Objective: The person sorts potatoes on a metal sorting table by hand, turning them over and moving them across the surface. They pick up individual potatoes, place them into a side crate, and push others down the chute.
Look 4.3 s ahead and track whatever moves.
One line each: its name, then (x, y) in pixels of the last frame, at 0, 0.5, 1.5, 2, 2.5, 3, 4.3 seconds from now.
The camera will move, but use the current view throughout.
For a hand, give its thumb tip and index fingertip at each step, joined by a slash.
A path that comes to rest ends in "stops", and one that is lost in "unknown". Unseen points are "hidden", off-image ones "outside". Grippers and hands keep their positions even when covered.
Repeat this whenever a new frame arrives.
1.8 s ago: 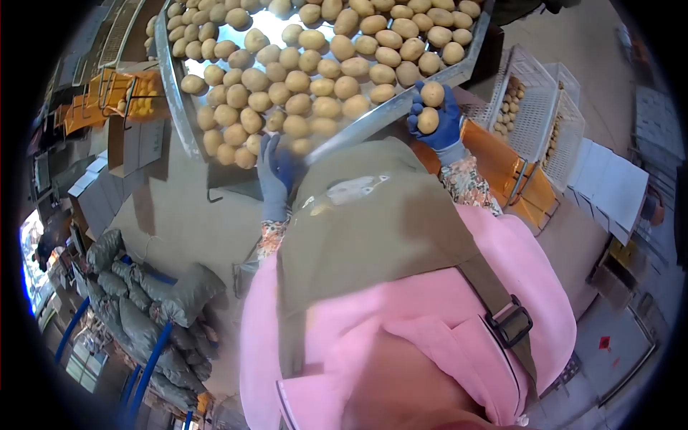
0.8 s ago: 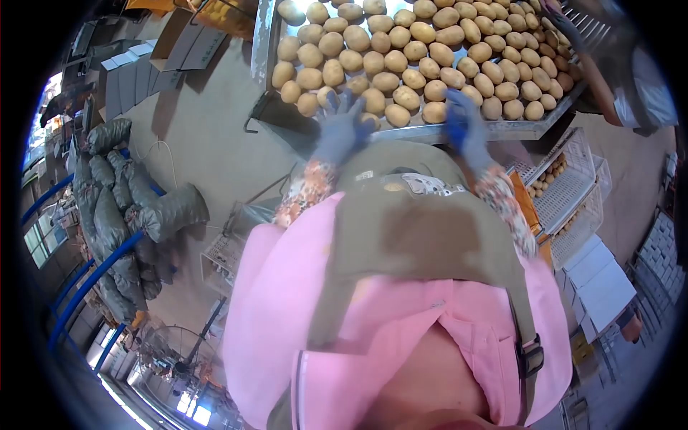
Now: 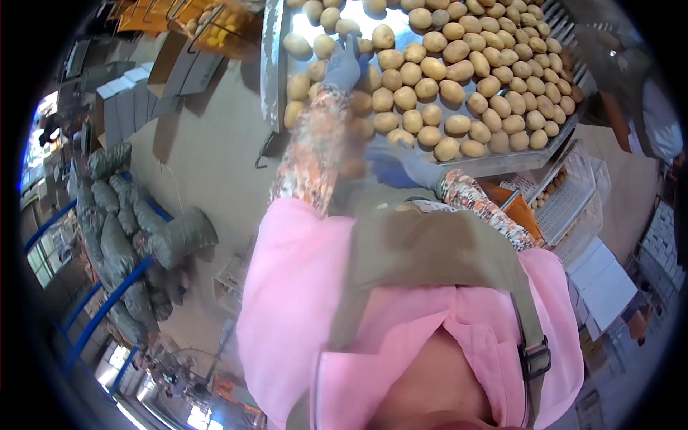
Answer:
left hand: (366, 53)/(355, 32) (365, 69)/(349, 50) (377, 168)/(371, 144) (315, 144)/(298, 137) (370, 171)/(346, 157) (403, 168)/(379, 152) (373, 185)/(359, 166)
right hand: (379, 169)/(368, 159) (417, 160)/(410, 148) (486, 153)/(483, 140) (426, 130)/(419, 115) (431, 104)/(424, 85) (414, 7)/outside (398, 153)/(395, 133)

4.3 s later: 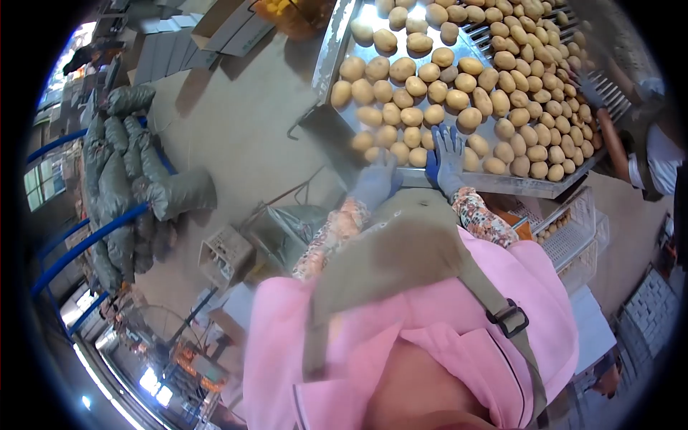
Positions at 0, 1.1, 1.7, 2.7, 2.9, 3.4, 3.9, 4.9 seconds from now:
oval yellow potato: hidden hidden (469, 117) (531, 186) (520, 182) (487, 176) hidden hidden
left hand: (401, 176)/(392, 156) (391, 188)/(387, 162) (383, 182)/(378, 155) (405, 150)/(395, 126) (394, 167)/(392, 139) (427, 138)/(428, 121) (379, 157)/(366, 135) (360, 129)/(356, 119)
right hand: (431, 152)/(433, 134) (413, 71)/(423, 60) (490, 117)/(460, 109) (539, 187)/(539, 175) (508, 179)/(522, 172) (475, 183)/(484, 169) (527, 194)/(521, 187) (375, 140)/(362, 137)

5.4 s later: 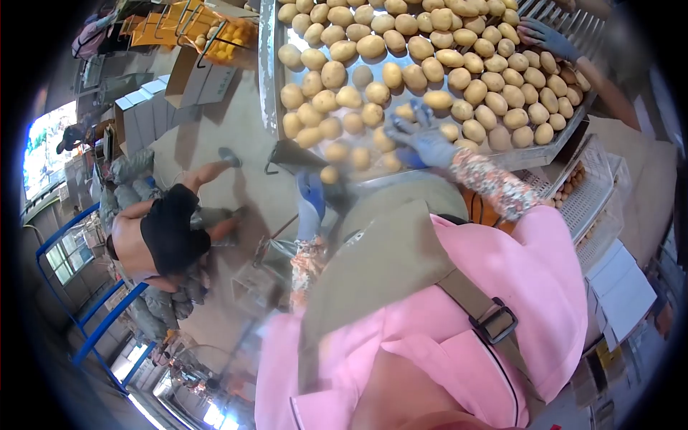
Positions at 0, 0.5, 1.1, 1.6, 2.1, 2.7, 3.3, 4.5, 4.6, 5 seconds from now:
round blemished potato: hidden hidden hidden hidden hidden (443, 88) (443, 88) (416, 128) (414, 131) (415, 166)
oval tan potato: hidden hidden hidden hidden hidden hidden hidden (367, 129) (365, 134) (398, 149)
left hand: (313, 177)/(312, 173) (344, 159)/(334, 147) (380, 169)/(365, 149) (343, 166)/(336, 159) (358, 142)/(346, 118) (360, 147)/(358, 129) (366, 144)/(358, 128) (375, 139)/(377, 118) (342, 139)/(366, 126) (348, 149)/(352, 143)
right hand: (402, 151)/(390, 131) (417, 42)/(413, 24) (409, 111)/(397, 112) (398, 56)/(396, 39) (434, 152)/(422, 138) (422, 122)/(412, 108) (394, 113)/(389, 91) (405, 145)/(405, 113) (402, 151)/(399, 123) (404, 168)/(393, 142)

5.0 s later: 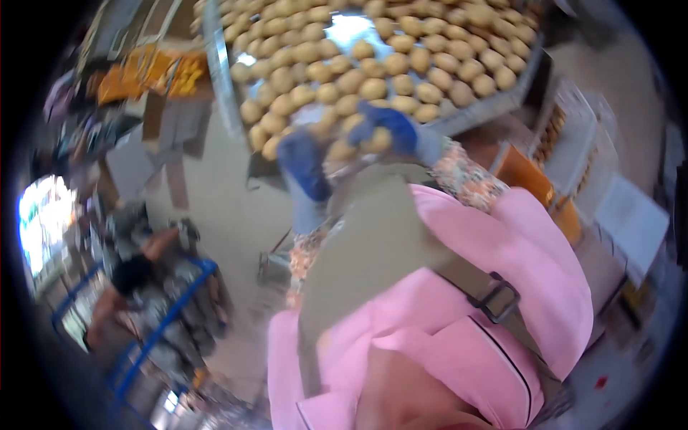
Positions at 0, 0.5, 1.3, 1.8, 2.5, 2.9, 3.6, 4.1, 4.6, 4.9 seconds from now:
round blemished potato: (376, 140) (402, 120) (407, 130) (422, 115) (395, 108) (415, 108) hidden hidden hidden hidden
oval tan potato: (354, 126) (404, 95) (404, 102) (406, 92) (396, 83) (408, 82) hidden hidden hidden hidden
oval tan potato: hidden hidden hidden hidden hidden hidden (306, 169) (306, 169) (309, 174) (329, 145)
round yellow potato: hidden hidden hidden hidden hidden hidden (325, 175) (325, 177) (326, 185) (344, 166)
oval yellow potato: hidden hidden hidden hidden hidden hidden hidden hidden (375, 34) (348, 133)
left hand: (303, 138)/(307, 132) (362, 127)/(356, 110) (314, 173)/(296, 157) (362, 155)/(357, 135) (340, 145)/(326, 130) (343, 156)/(330, 134) (289, 169)/(310, 152) (321, 169)/(317, 152) (291, 177)/(310, 155) (312, 144)/(350, 123)
right hand: (363, 142)/(347, 121) (385, 115)/(394, 89) (414, 88)/(378, 102) (412, 101)/(403, 82) (396, 85)/(382, 75) (427, 76)/(403, 68) (399, 23)/(400, 6) (388, 27)/(401, 2) (381, 32)/(377, 21) (354, 134)/(343, 121)

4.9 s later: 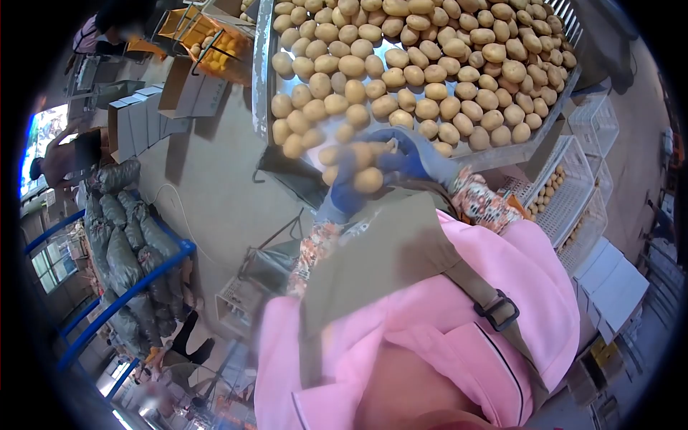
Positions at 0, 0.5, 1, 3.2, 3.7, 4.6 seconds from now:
oval tan potato: (359, 156) (364, 165) (341, 165) hidden hidden hidden
round yellow potato: (369, 180) (373, 195) (358, 193) hidden hidden hidden
oval yellow potato: (378, 149) (384, 163) (371, 162) hidden hidden hidden
oval yellow potato: hidden hidden hidden hidden (426, 95) (529, 171)
left hand: (346, 150)/(382, 141) (366, 168)/(377, 150) (312, 161)/(358, 142) (318, 162)/(301, 147) (369, 151)/(359, 133) (357, 174)/(354, 156)
right hand: (385, 152)/(375, 137) (380, 155)/(383, 153) (404, 143)/(400, 133) (431, 96)/(427, 78) (421, 97)/(427, 86) (536, 167)/(519, 163)

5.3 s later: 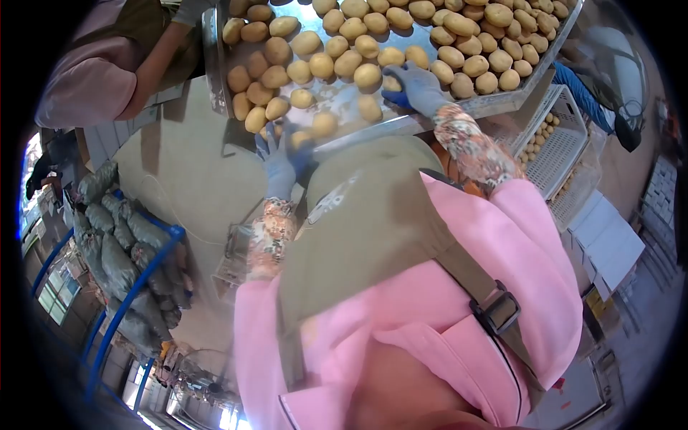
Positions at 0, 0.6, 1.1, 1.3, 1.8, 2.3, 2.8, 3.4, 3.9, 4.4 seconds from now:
pale tan potato: hidden hidden (425, 69) (433, 77) (455, 98) (431, 110) (402, 126) (414, 132) (416, 131) (395, 131)
large oval yellow potato: hidden hidden hidden hidden hidden (345, 97) (338, 113) (339, 118) (348, 120) (341, 114)
round pale potato: hidden hidden hidden hidden hidden hidden (381, 101) (394, 103) (395, 105) (399, 102)
left hand: (306, 144)/(287, 128) (360, 117)/(352, 96) (339, 124)/(330, 110) (347, 120)/(341, 105) (387, 115)/(396, 103) (326, 99)/(342, 81) (330, 117)/(333, 86) (303, 116)/(328, 91) (333, 125)/(338, 93) (342, 114)/(340, 93)
right hand: (397, 90)/(393, 70) (488, 93)/(487, 77) (395, 76)/(427, 53) (412, 77)/(429, 69) (474, 78)/(458, 72) (397, 108)/(397, 86) (397, 98)/(376, 81) (393, 121)/(387, 87) (385, 121)/(392, 109) (391, 106)/(364, 104)

